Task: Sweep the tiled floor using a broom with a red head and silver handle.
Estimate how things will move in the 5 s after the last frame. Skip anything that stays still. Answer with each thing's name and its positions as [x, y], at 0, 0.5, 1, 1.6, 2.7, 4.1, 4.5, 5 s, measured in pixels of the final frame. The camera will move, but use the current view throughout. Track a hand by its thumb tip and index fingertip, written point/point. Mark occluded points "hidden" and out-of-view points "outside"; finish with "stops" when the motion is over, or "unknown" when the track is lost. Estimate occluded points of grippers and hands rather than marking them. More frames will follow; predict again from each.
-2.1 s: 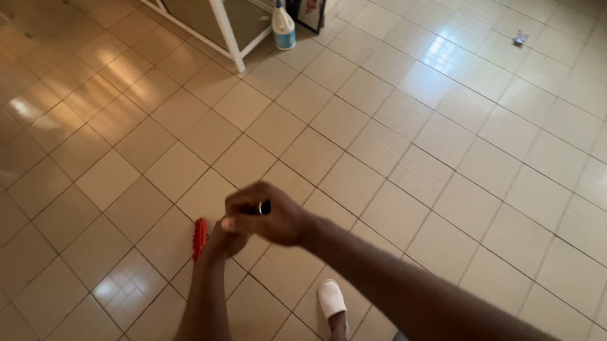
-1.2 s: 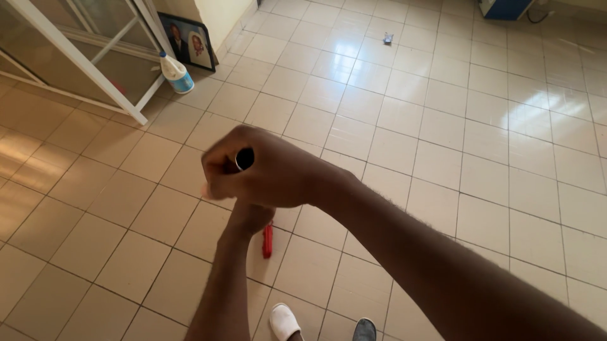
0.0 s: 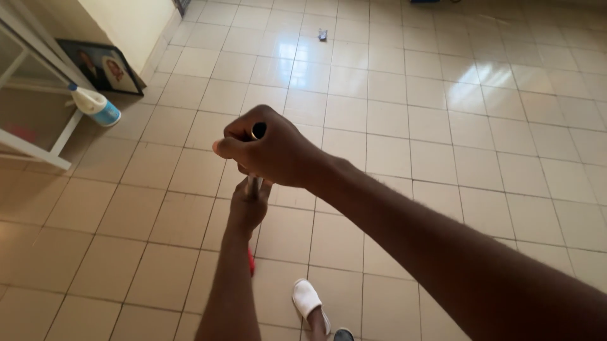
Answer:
broom with red head and silver handle: [252, 189] [262, 152] [228, 204] [310, 105] [325, 158] outside outside [264, 339]
left hand: [271, 177]/[270, 178] [272, 150]/[277, 156] [229, 214]/[219, 198] [308, 116]/[310, 119] [307, 177]/[304, 176] outside [208, 319]/[215, 323] [260, 280]/[236, 257]
right hand: [218, 147]/[256, 161] [200, 88]/[256, 103] [219, 162]/[238, 177] [302, 40]/[335, 48] [350, 107]/[365, 121] outside outside outside

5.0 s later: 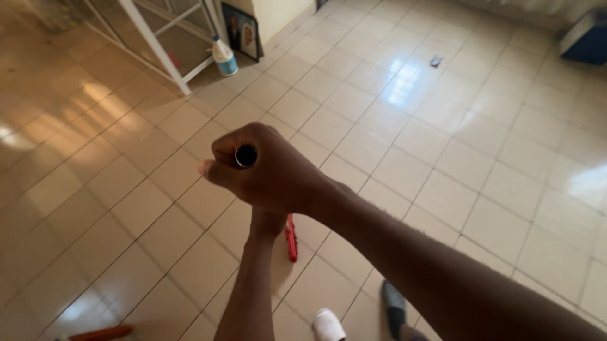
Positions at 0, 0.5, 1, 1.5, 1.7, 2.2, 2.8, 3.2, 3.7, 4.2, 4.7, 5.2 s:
broom with red head and silver handle: [275, 210] [251, 257] [326, 200] [326, 200] [291, 228] [210, 306] [266, 251] [279, 244] [284, 292] [366, 202] [403, 178] [330, 284]
left hand: [287, 185]/[276, 164] [265, 248]/[262, 244] [322, 190]/[318, 198] [329, 171]/[317, 157] [294, 196]/[281, 182] [220, 283]/[213, 282] [271, 233]/[277, 231] [280, 225]/[283, 232] [287, 277]/[264, 272] [350, 200]/[343, 186] [374, 173]/[374, 177] [302, 274]/[295, 267]
right hand: [203, 168]/[253, 176] [260, 249]/[282, 253] [332, 161]/[369, 169] [287, 167]/[330, 174] [240, 206]/[285, 208] [184, 309]/[227, 298] [227, 248]/[274, 235] [242, 270]/[283, 248] [305, 279]/[324, 285] [394, 161]/[423, 172] [431, 150]/[460, 145] [363, 274]/[388, 266]

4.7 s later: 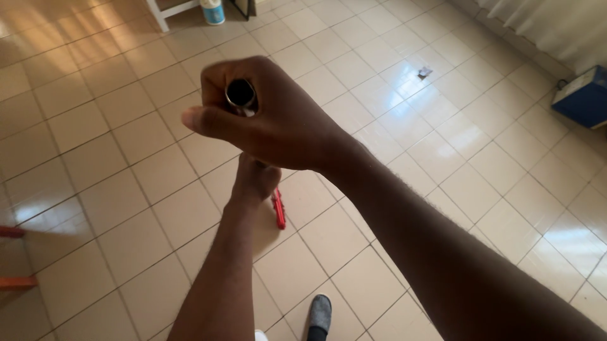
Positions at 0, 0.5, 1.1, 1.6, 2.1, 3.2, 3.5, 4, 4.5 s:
broom with red head and silver handle: [261, 163] [139, 247] [108, 322] [129, 248] [149, 219] [408, 191] [464, 188] [396, 139] [372, 118]
left hand: [272, 157]/[273, 161] [157, 236]/[162, 228] [140, 299]/[144, 280] [176, 218]/[192, 213] [190, 195]/[199, 182] [422, 168]/[406, 143] [457, 172]/[448, 161] [375, 136]/[367, 149] [355, 133]/[364, 127]
right hand: [196, 120]/[250, 127] [55, 230]/[122, 236] [53, 313]/[85, 328] [27, 233]/[74, 256] [4, 216]/[80, 231] [429, 152]/[481, 167] [500, 138]/[564, 162] [468, 113]/[471, 134] [426, 65]/[433, 94]

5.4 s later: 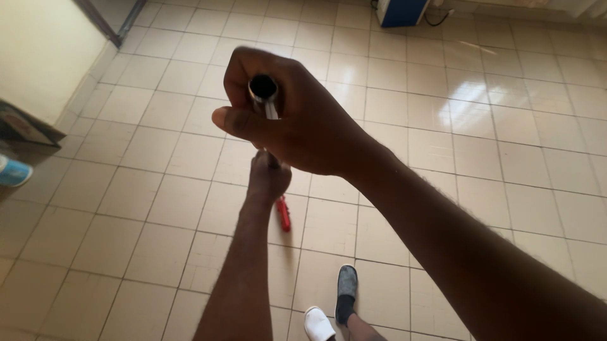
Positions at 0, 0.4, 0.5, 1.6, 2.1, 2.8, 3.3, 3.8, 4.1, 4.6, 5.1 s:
broom with red head and silver handle: [273, 159] [269, 180] [259, 199] [314, 132] [146, 190] [93, 205] [97, 174] [76, 151] [104, 162] [146, 73] [134, 13]
left hand: [284, 156]/[277, 150] [266, 184]/[266, 178] [260, 200]/[257, 194] [333, 129]/[332, 135] [189, 185]/[191, 186] [135, 203]/[147, 194] [171, 165]/[167, 146] [124, 155]/[123, 156] [141, 168]/[137, 166] [180, 91]/[182, 96] [184, 37]/[178, 25]
right hand: [217, 118]/[251, 115] [279, 123]/[291, 143] [275, 156]/[287, 172] [251, 84]/[289, 90] outside/[58, 162] [4, 174]/[29, 194] outside outside/[29, 124] [66, 131]/[87, 139] [105, 17]/[128, 14] outside

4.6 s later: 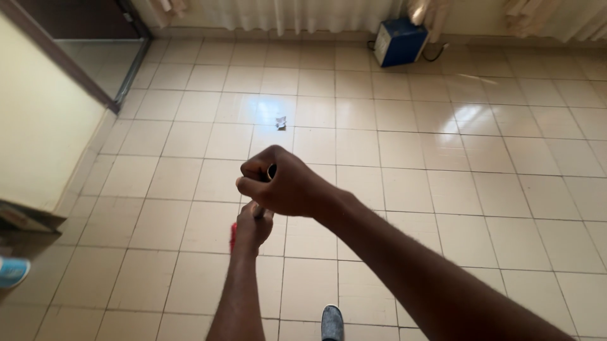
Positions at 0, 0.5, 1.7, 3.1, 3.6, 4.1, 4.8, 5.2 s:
broom with red head and silver handle: [258, 211] [261, 161] [115, 180] [150, 116] [181, 47] [81, 34] [78, 90] [116, 59]
left hand: [272, 205]/[271, 207] [284, 153]/[272, 138] [164, 188]/[170, 191] [174, 135]/[176, 127] [212, 67]/[218, 65] [120, 60]/[126, 62] [116, 111]/[110, 99] [153, 78]/[155, 73]
right hand: [244, 184]/[280, 182] [178, 123]/[223, 128] [33, 143]/[50, 157] [123, 60]/[135, 75] outside outside [54, 52]/[61, 61] [100, 9]/[99, 12]

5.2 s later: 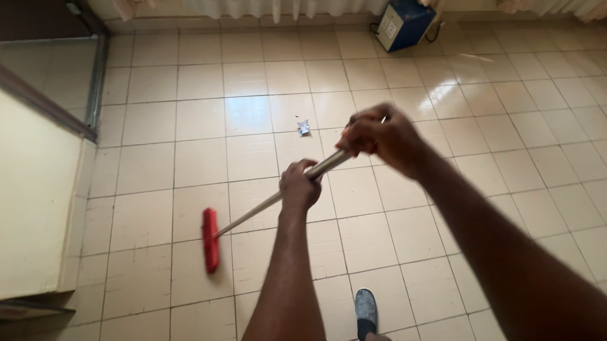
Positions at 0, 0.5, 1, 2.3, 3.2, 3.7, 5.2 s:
broom with red head and silver handle: [305, 177] [374, 111] [315, 143] [439, 33] [336, 43] [388, 0] outside
left hand: [319, 177]/[316, 167] [376, 103]/[371, 127] [310, 158]/[298, 149] [414, 53]/[418, 53] [332, 65]/[340, 57] [381, 25]/[388, 28] [559, 122]/[556, 122]
right hand: [352, 130]/[364, 142] [468, 32]/[466, 55] [354, 111]/[370, 120] outside outside/[370, 0] outside outside

